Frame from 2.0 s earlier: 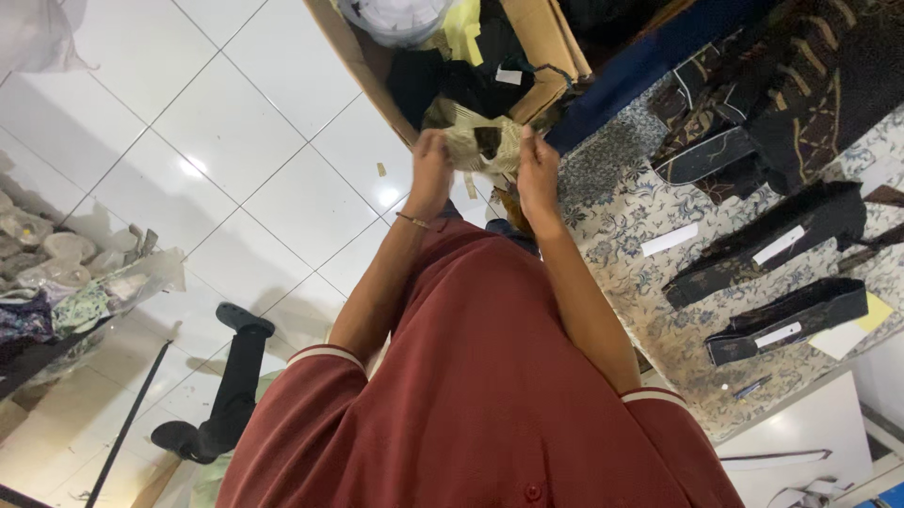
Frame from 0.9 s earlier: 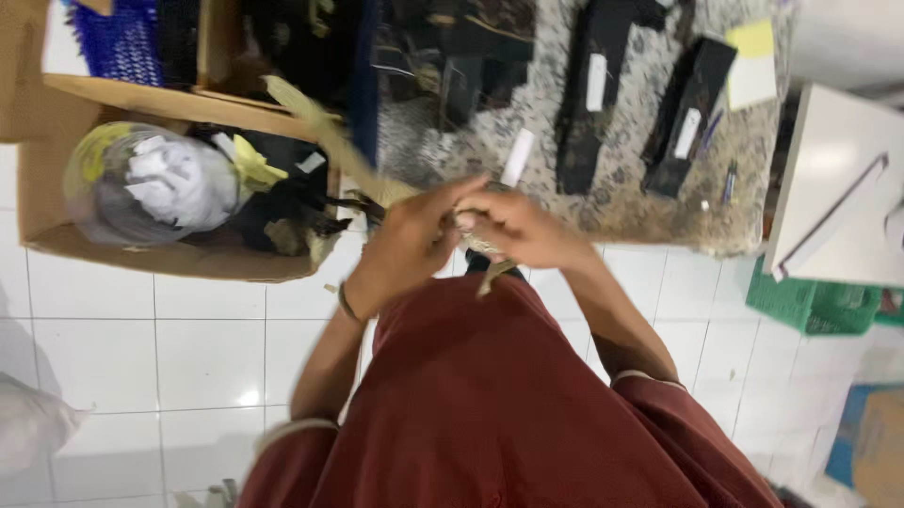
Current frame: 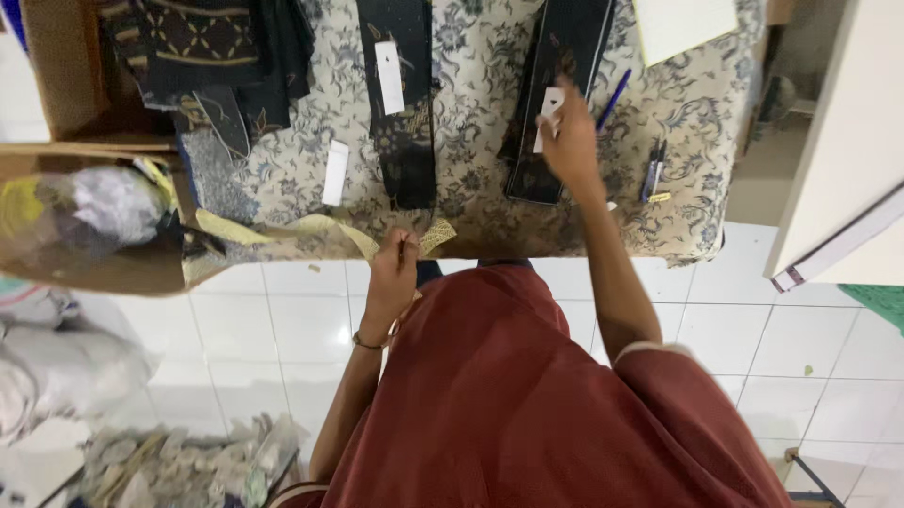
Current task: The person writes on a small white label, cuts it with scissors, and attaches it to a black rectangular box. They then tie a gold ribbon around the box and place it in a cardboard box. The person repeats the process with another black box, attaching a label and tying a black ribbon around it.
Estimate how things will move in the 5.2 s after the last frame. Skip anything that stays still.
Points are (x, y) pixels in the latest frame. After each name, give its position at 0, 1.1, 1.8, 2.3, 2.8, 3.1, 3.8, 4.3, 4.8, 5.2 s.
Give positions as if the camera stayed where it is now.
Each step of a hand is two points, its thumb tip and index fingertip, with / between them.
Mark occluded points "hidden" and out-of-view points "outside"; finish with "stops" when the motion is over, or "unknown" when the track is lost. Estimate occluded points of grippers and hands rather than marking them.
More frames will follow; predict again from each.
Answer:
gold striped ribbon: (332, 229) (352, 216) (364, 210) (388, 209) (509, 187) (481, 161) (470, 204) (476, 209) (479, 202) (505, 204)
white paper label: (548, 116) (500, 203) (484, 184) (501, 179) (521, 181) (492, 236) (474, 158) (485, 198) (472, 196) (495, 213)
left hand: (415, 241)/(418, 246) (485, 182)/(483, 191) (474, 173)/(478, 172) (464, 167)/(465, 177) (468, 190)/(457, 205) (477, 193)/(488, 197) (463, 195)/(471, 197) (447, 201)/(450, 207) (415, 211)/(409, 230) (490, 220)/(486, 230)
right hand: (538, 122)/(553, 83) (495, 199)/(494, 140) (485, 192)/(489, 176) (534, 170)/(531, 174) (672, 101)/(669, 102) (497, 179)/(500, 159) (487, 211)/(494, 133) (526, 179)/(515, 150) (601, 143)/(607, 123) (557, 146)/(571, 122)

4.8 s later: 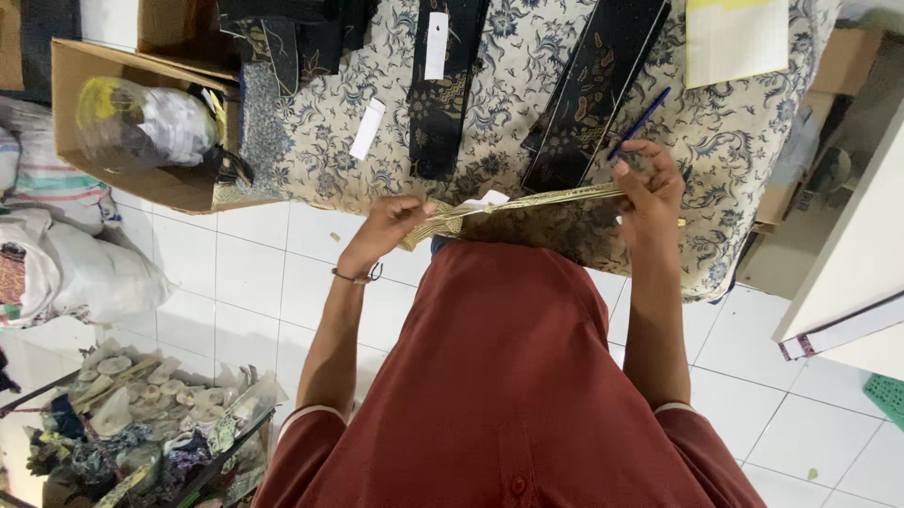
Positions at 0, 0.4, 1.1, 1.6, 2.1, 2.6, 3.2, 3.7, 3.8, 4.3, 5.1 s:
gold striped ribbon: (494, 207) (522, 214) (502, 209) (526, 211) (517, 197) (503, 196) (465, 221) (464, 222) (456, 218) (450, 213) (554, 170)
white paper label: (487, 200) (510, 222) (517, 200) (561, 162) (534, 203) (532, 200) (538, 187) (543, 175) (537, 179) (565, 186) (608, 196)
black patterned rectangular stack: (596, 87) (596, 87) (596, 87) (596, 87) (612, 82) (601, 71) (557, 128) (517, 163) stops
left hand: (433, 209)/(425, 226) (503, 227)/(500, 237) (503, 212)/(506, 206) (515, 229)/(511, 229) (486, 212)/(480, 210) (484, 204)/(483, 202) (497, 169)/(497, 170) (470, 168)/(461, 186) (463, 172)/(449, 199) (446, 171)/(457, 190) (455, 167)/(466, 182)
right hand: (620, 165)/(628, 147) (581, 165)/(598, 143) (525, 197)/(506, 207) (567, 141)/(552, 143) (583, 111)/(643, 99) (582, 85)/(618, 85) (542, 154)/(552, 141) (514, 186)/(532, 163) (532, 183)/(548, 154) (539, 166)/(546, 147) (609, 164)/(608, 166)

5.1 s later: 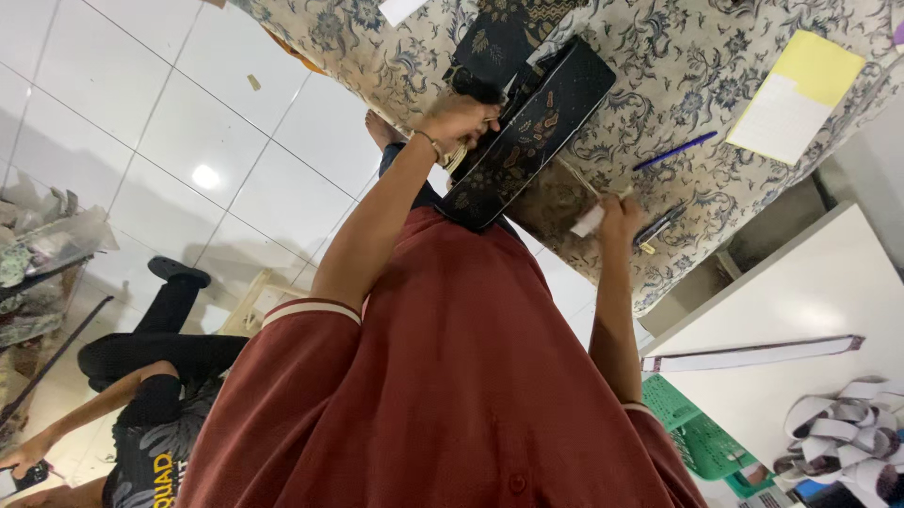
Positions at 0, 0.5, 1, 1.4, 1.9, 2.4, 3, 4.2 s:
gold striped ribbon: (572, 172) (552, 193) (431, 124) (402, 98) (407, 105) (443, 101) (458, 104) (450, 76)
white paper label: (588, 220) (588, 255) (394, 126) (408, 140) hidden hidden hidden (406, 67)
black patterned rectangular stack: (531, 134) (531, 134) (531, 134) (502, 106) (492, 108) (496, 107) (506, 118) (506, 118)
left hand: (496, 107)/(495, 129) (500, 111)/(502, 128) (468, 136)/(479, 155) (456, 122)/(461, 137) (459, 119)/(464, 139) (456, 123)/(464, 123) (451, 104)/(457, 106) (483, 95)/(484, 71)
right hand: (608, 195)/(605, 196) (593, 218)/(591, 214) (439, 82)/(446, 96) (455, 83)/(470, 120) (439, 111)/(463, 106) (503, 65)/(513, 82) (514, 80)/(538, 102) (488, 108)/(497, 47)

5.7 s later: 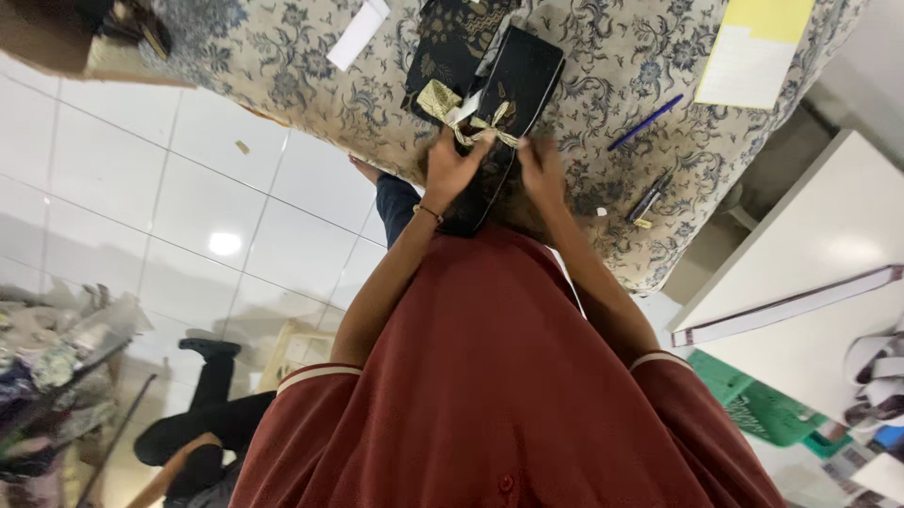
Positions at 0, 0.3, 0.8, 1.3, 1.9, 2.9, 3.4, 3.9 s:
gold striped ribbon: (477, 127) (480, 134) outside (591, 125) stops
white paper label: (466, 109) (480, 96) hidden hidden (596, 81) stops
black patterned rectangular stack: (497, 130) (493, 145) (651, 33) (571, 27) (604, 120) stops
black ribbon: hidden hidden hidden hidden (84, 161) (52, 105) outside (291, 54)
left hand: (487, 134)/(465, 128) (519, 143)/(499, 153) (665, 44)/outside (331, 202)/(329, 190) (114, 180)/(107, 192) (46, 155)/(20, 142) outside unknown
right hand: (521, 136)/(528, 130) (500, 161)/(508, 144) (680, 21)/(669, 16) (584, 60)/(619, 45) (321, 106)/(337, 100) (119, 114)/(129, 112) outside (532, 146)/(539, 142)

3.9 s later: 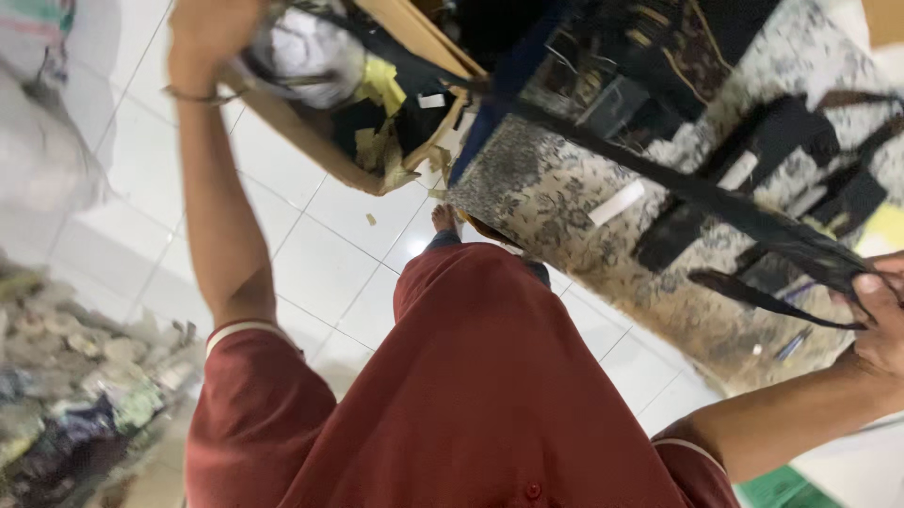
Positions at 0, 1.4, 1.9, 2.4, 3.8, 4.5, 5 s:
black ribbon: (607, 148) (659, 210) (645, 190) (653, 168) (703, 182) (689, 188) (713, 254)
white paper label: (737, 172) (737, 172) (714, 193) (696, 207) (692, 236) (685, 240) (654, 248)
right hand: (851, 278)/(857, 277) (724, 284)/(716, 286) (737, 199)/(751, 209) (726, 228)/(735, 217) (732, 262)/(757, 255) (730, 263)/(738, 262) (812, 276)/(816, 278)

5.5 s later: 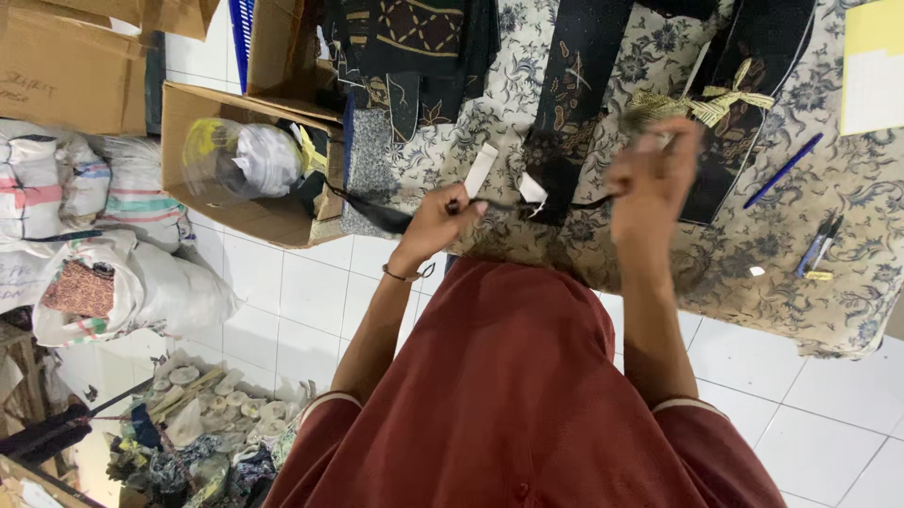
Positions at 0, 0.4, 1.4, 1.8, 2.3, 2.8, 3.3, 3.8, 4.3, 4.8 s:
black ribbon: (497, 206) (467, 223) (466, 197) (486, 195) (488, 223) (464, 228) (461, 234) (478, 234) stops
white paper label: (533, 190) (472, 202) (520, 216) (518, 197) (516, 172) (507, 254) (603, 224) (612, 216) (622, 208) (622, 208)
black patterned rectangular stack: (572, 102) (572, 102) (572, 102) (572, 102) (572, 102) (572, 102) (572, 102) (582, 74) stops
left hand: (484, 203)/(463, 217) (446, 207)/(485, 193) (457, 167)/(467, 183) (476, 171)/(480, 185) (489, 213)/(488, 216) (460, 220)/(455, 210) (542, 225)/(526, 230) (578, 246)/(539, 253) (578, 245)/(548, 249) (575, 228)/(557, 248)
right hand: (631, 154)/(649, 141) (478, 162)/(487, 131) (517, 215)/(511, 205) (503, 220)/(494, 200) (495, 231)/(490, 217) (606, 192)/(627, 219) (647, 184)/(688, 166) (568, 78)/(627, 81) (577, 69)/(609, 72) (606, 65)/(609, 65)

